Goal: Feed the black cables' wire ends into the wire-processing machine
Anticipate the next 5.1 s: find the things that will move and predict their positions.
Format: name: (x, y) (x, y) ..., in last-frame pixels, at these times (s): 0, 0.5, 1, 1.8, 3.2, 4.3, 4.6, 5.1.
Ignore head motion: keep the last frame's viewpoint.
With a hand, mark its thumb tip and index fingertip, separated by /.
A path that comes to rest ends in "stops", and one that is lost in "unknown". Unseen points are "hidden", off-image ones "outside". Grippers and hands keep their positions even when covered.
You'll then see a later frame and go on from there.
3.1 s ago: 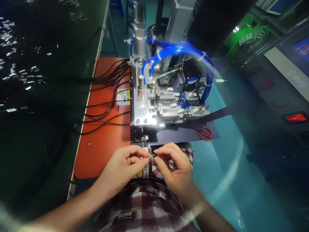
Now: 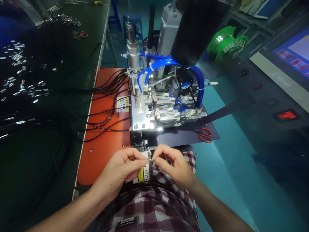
black cable with colored wire ends: (149, 160) (144, 156) (144, 154) (148, 160) (147, 158) (150, 157) (146, 143) (145, 141)
left hand: (149, 160)/(144, 165) (145, 153)/(142, 159) (145, 154)/(141, 159) (149, 160)/(146, 162) (149, 158)/(146, 162) (144, 163)/(153, 163) (138, 145)/(144, 145) (136, 146)/(145, 142)
right hand: (154, 157)/(154, 163) (146, 158)/(147, 164) (147, 153)/(148, 158) (151, 156)/(152, 161) (151, 157)/(152, 163) (151, 154)/(154, 161) (150, 139)/(152, 145) (148, 138)/(150, 143)

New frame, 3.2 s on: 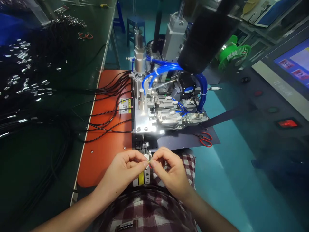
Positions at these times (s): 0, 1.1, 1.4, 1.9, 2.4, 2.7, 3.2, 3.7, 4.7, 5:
black cable with colored wire ends: (149, 162) (153, 161) (148, 146) (147, 144) stops
left hand: (151, 162)/(148, 166) (146, 167)/(155, 167) (140, 148)/(146, 148) (138, 149)/(146, 145) (139, 150)/(147, 144) (139, 149)/(146, 144) stops
right hand: (153, 161)/(154, 167) (153, 158)/(156, 165) (152, 143)/(154, 148) (150, 141)/(152, 146) (151, 142)/(152, 146) (151, 142)/(152, 147) (152, 141)/(153, 147) (151, 141)/(153, 146) (151, 142)/(152, 147) (152, 141)/(151, 144)

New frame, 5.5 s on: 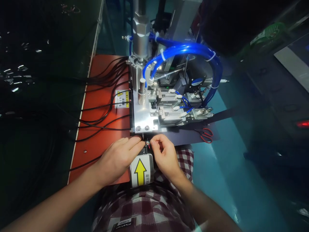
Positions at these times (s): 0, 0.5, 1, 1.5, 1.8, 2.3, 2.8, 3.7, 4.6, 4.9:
left hand: (138, 148)/(144, 146) (138, 149)/(143, 146) (137, 149)/(144, 147) (137, 148)/(144, 146) (137, 149)/(144, 147) (137, 149)/(143, 147) (133, 152)/(143, 146) (127, 150)/(136, 150) stops
right hand: (153, 140)/(151, 144) (152, 147)/(151, 153) (153, 139)/(152, 143) (148, 140)/(147, 144) (151, 140)/(149, 144) stops

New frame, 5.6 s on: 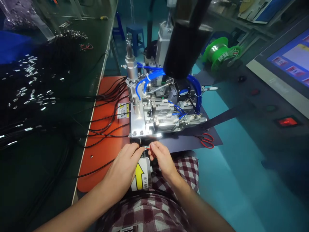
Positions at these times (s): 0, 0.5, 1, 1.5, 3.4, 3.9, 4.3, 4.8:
black cable with colored wire ends: (146, 148) (142, 149) (126, 154) (123, 153) hidden hidden hidden (102, 143)
black cable with colored wire ends: hidden hidden hidden hidden (43, 152) (99, 169) (136, 180) (145, 160)
left hand: (135, 158)/(145, 149) (132, 159)/(140, 150) (111, 170)/(120, 153) (111, 166)/(120, 151) (48, 167)/(52, 172) unknown
right hand: (151, 142)/(151, 152) (147, 144)/(149, 150) (147, 145)/(148, 151) (159, 144)/(156, 151) unknown

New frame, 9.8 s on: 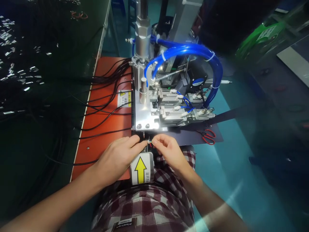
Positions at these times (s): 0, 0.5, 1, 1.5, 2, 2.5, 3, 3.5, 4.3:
left hand: (138, 149)/(147, 144) (137, 148)/(147, 143) (137, 148)/(147, 143) (138, 146)/(146, 143) (136, 148)/(143, 144) stops

